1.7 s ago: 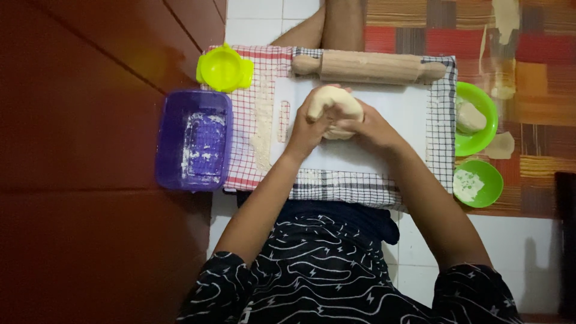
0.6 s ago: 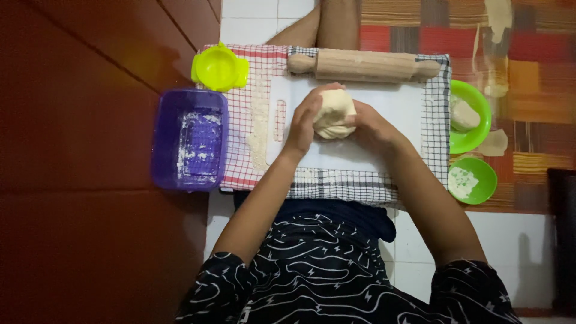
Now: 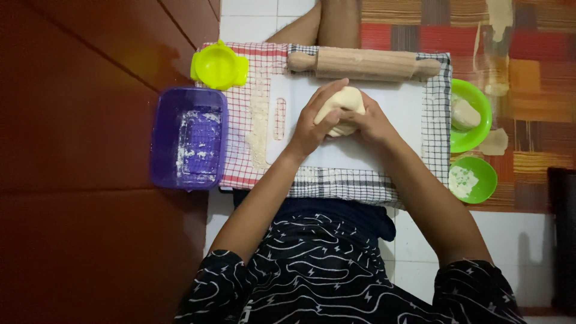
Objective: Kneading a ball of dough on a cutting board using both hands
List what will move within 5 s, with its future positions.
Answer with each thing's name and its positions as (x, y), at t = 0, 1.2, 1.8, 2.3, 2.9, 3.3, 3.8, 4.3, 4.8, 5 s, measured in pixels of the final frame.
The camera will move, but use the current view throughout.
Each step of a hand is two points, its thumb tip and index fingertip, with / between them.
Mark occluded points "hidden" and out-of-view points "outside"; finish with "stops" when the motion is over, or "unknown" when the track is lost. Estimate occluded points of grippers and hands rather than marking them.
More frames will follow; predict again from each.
large pale dough ball: (341, 109) (341, 113) (336, 94) (353, 100) (340, 115) (328, 109) (331, 111) (339, 115) (338, 116) (341, 113)
left hand: (341, 113)/(345, 82) (351, 121)/(346, 95) (314, 114)/(295, 68) (339, 109)/(322, 78) (334, 100)/(334, 84) (314, 92)/(320, 71) (335, 98)/(328, 77) (347, 118)/(349, 87) (324, 102)/(352, 89) (332, 106)/(344, 81)
right hand: (332, 116)/(333, 99) (372, 94)/(332, 80) (359, 95)/(332, 83) (375, 75)/(343, 81) (335, 111)/(336, 87) (349, 95)/(323, 99) (332, 114)/(331, 107) (341, 109)/(340, 106) (336, 106)/(324, 103) (338, 106)/(333, 92)

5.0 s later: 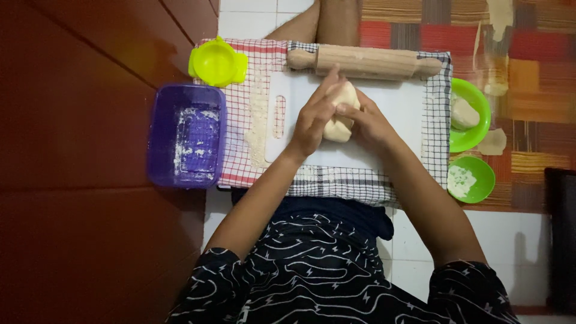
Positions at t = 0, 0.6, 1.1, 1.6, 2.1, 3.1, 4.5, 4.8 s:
large pale dough ball: (341, 112) (340, 110) (331, 106) (327, 105) (329, 104) (336, 113) (335, 117) (336, 119)
left hand: (333, 106)/(344, 80) (322, 97)/(325, 73) (320, 89)/(327, 86) (341, 107)/(327, 86) (330, 93)/(330, 90) (329, 92)/(346, 80) (319, 92)/(346, 91) (323, 95)/(348, 92)
right hand: (338, 106)/(333, 91) (350, 113)/(344, 87) (342, 93)/(312, 83) (332, 108)/(332, 106) (334, 112)/(328, 109) (345, 102)/(334, 95) (337, 116)/(324, 92) (340, 113)/(330, 96)

